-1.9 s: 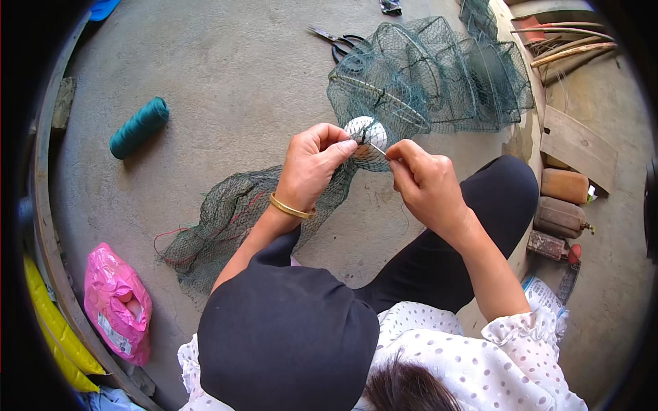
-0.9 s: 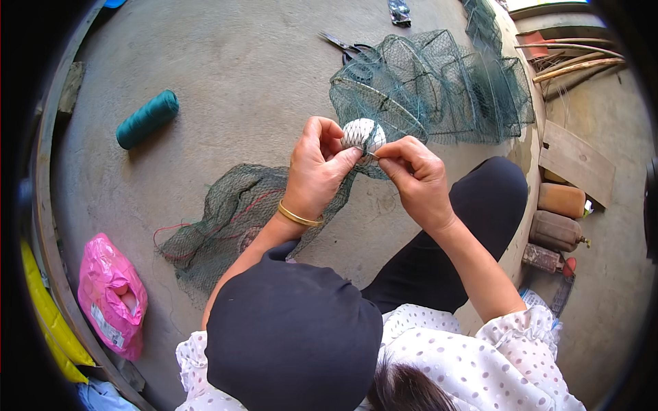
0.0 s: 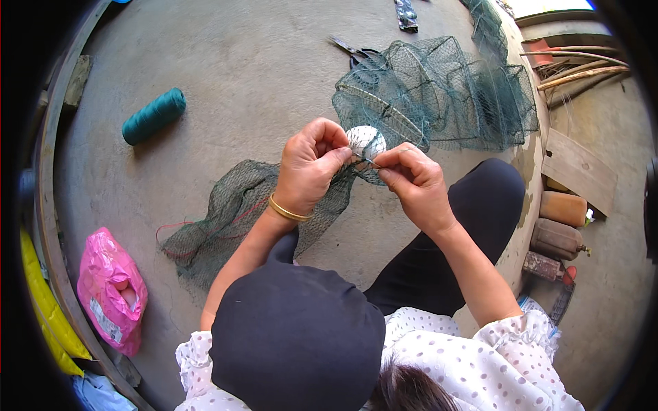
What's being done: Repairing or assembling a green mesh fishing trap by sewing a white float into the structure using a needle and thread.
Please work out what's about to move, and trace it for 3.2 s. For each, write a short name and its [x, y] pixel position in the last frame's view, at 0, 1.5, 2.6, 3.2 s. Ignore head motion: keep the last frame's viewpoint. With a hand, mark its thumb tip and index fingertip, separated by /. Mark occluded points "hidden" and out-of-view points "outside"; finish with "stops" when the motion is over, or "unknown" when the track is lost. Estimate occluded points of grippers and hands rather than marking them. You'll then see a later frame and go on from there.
green mesh fishing trap: [401, 107] [401, 104] [402, 108] [376, 87]
metal sewing needle: [364, 160] [325, 122] hidden hidden
left hand: [349, 153]/[349, 143] [340, 130]/[345, 132] [365, 127]/[365, 122] [352, 142]/[357, 135]
right hand: [382, 174]/[378, 166] [393, 154]/[384, 127] [506, 119]/[481, 108] [399, 136]/[380, 126]

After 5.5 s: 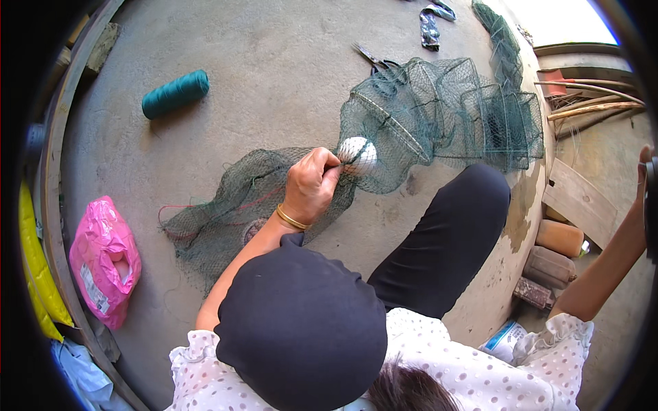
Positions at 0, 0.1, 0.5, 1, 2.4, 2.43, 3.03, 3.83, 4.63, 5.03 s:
green mesh fishing trap: [406, 125] [406, 126] [411, 125] [408, 121] [407, 114] [409, 113] [406, 110] [407, 138] [393, 141] [398, 121]
white float ball: [358, 155] [357, 156] [368, 153] [367, 147] [372, 143] [374, 143] [370, 142] [373, 147] [374, 145] [360, 146]
metal sewing needle: hidden hidden hidden [380, 161] [379, 154] [381, 154] [365, 146] hidden hidden hidden
length of green thread: hidden hidden hidden hidden hidden hidden hidden [419, 233] [436, 204] [444, 189]
left hand: [339, 168]/[333, 162] [339, 170]/[333, 165] [352, 161]/[348, 162] [351, 145]/[351, 146] [365, 150]/[362, 143] [366, 150]/[364, 143] [359, 140]/[359, 138] [374, 160]/[371, 154] [373, 153]/[371, 149] [350, 151]/[356, 147]

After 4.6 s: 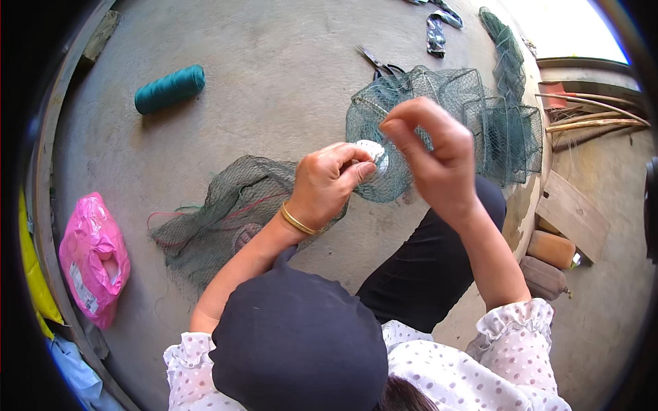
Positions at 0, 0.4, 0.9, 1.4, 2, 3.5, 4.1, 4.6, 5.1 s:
green mesh fishing trap: [391, 154] [397, 132] [406, 134] [404, 139] [393, 165] [370, 90] [372, 80] stops
white float ball: [371, 157] [355, 157] [360, 157] [358, 181] [353, 172] [328, 79] [329, 76] [328, 88] [331, 91]
metal sewing needle: hidden hidden hidden hidden [383, 127] hidden hidden [331, 100] [335, 104]
length of green thread: [434, 225] [443, 210] [495, 212] hidden hidden hidden hidden hidden hidden
left hand: [369, 166]/[368, 161] [345, 162]/[352, 158] [348, 165]/[364, 157] [356, 196]/[361, 190] [345, 198]/[347, 192] [289, 99]/[285, 93] [306, 93]/[306, 90] [306, 105]/[311, 107] [307, 105]/[313, 109]
right hand: [389, 129]/[394, 134] [476, 250]/[477, 211] unknown

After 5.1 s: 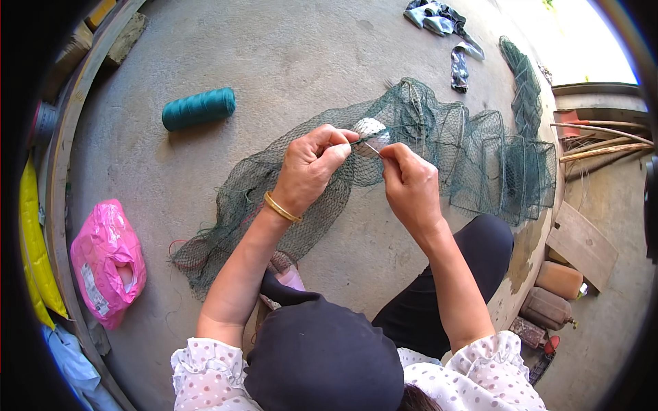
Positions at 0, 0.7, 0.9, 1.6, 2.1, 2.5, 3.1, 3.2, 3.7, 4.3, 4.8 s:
green mesh fishing trap: [413, 125] [408, 123] [408, 121] [412, 114] [400, 137] [419, 131] [390, 151] [394, 149] [389, 152] [378, 157] [377, 159]
white float ball: [370, 136] [362, 145] [360, 151] [352, 133] [354, 133] [362, 126] [330, 145] [333, 144] [334, 160] [324, 161] [322, 167]
metal sewing needle: [371, 147] [364, 155] [359, 151] [338, 135] hidden hidden hidden hidden hidden [362, 256] [362, 256]
black-handled scissors: [415, 106] [415, 106] [415, 106] [415, 106] [415, 106] [415, 106] [415, 106] [415, 106] [408, 101] [446, 28] [378, 230]
length of green thread: hidden hidden hidden hidden hidden hidden hidden hidden hidden [307, 175] [300, 195]
left hand: [346, 148]/[351, 152] [336, 129]/[337, 136] [343, 135]/[342, 137] [316, 132]/[318, 134] [317, 142]/[314, 118] [396, 183]/[402, 173] [340, 158]/[333, 156] [341, 162]/[333, 162] [339, 208]/[334, 200] [324, 213]/[318, 204] [313, 235]/[310, 231]
right hand: [387, 159]/[386, 157] [377, 161]/[375, 157] [373, 162]/[376, 153] [351, 151]/[357, 133] [572, 52]/[551, 23] unknown

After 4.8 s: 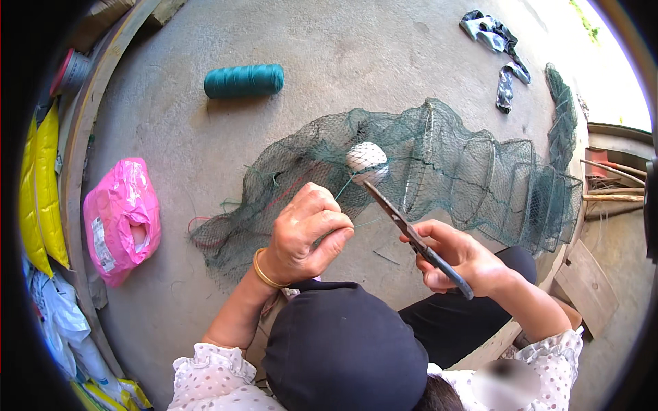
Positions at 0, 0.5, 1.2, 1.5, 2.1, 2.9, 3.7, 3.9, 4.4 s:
green mesh fishing trap: [419, 164] [419, 168] [421, 149] stops
white float ball: [367, 163] [366, 171] [374, 134] stops
metal sewing needle: [387, 258] [387, 258] [387, 258] [387, 258] [387, 258] hidden [342, 232] [313, 188] [298, 161]
black-handled scissors: [413, 236] [392, 238] [414, 86] [395, 65] [393, 74] stops
length of green thread: [343, 188] [344, 203] hidden hidden hidden hidden hidden hidden [302, 180]
left hand: [349, 230]/[348, 226] [352, 242]/[350, 240] [349, 251]/[348, 247] [362, 246]/[359, 230] [358, 135]/[350, 138] [285, 187]/[281, 165] [319, 170]/[327, 180] [285, 152]/[296, 163] [281, 154]/[282, 150]
right hand: [430, 284]/[405, 239] [398, 241]/[375, 247] [424, 114]/[417, 78] [402, 72]/[395, 50] [371, 145]/[362, 130] [382, 258]/[383, 254] [325, 194]/[337, 205] [328, 180]/[327, 171] [324, 167]/[317, 157]

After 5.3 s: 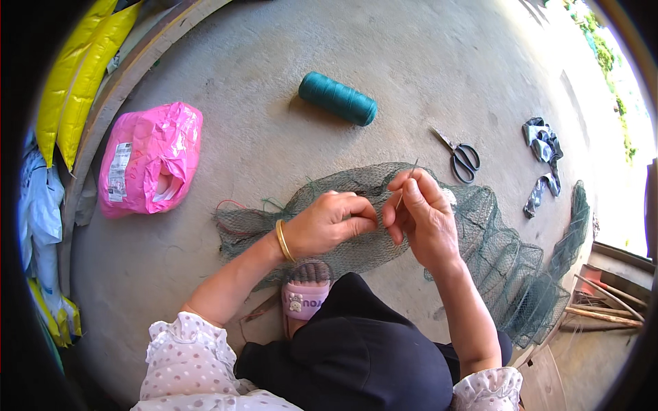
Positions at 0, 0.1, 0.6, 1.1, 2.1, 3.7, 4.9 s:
green mesh fishing trap: [463, 221] [463, 221] [463, 221] [463, 221] [463, 221] [528, 306] [518, 319]
metal sewing needle: [408, 180] [414, 161] [382, 125] [379, 122] hidden hidden hidden
teal thread spool: [337, 99] [337, 99] [343, 100] [344, 102] [317, 38] [307, 35] [307, 35]
left hand: [370, 224]/[371, 214] [349, 184]/[355, 166] [318, 103]/[347, 83] [317, 104]/[349, 84] [329, 50]/[340, 33] [520, 287]/[519, 280] [502, 294]/[498, 286]
right hand: [413, 182]/[397, 187] [406, 175]/[392, 174] [395, 133]/[391, 133] [391, 125]/[389, 124] [536, 322]/[537, 317] [508, 329]/[512, 322] [497, 321]/[505, 309]

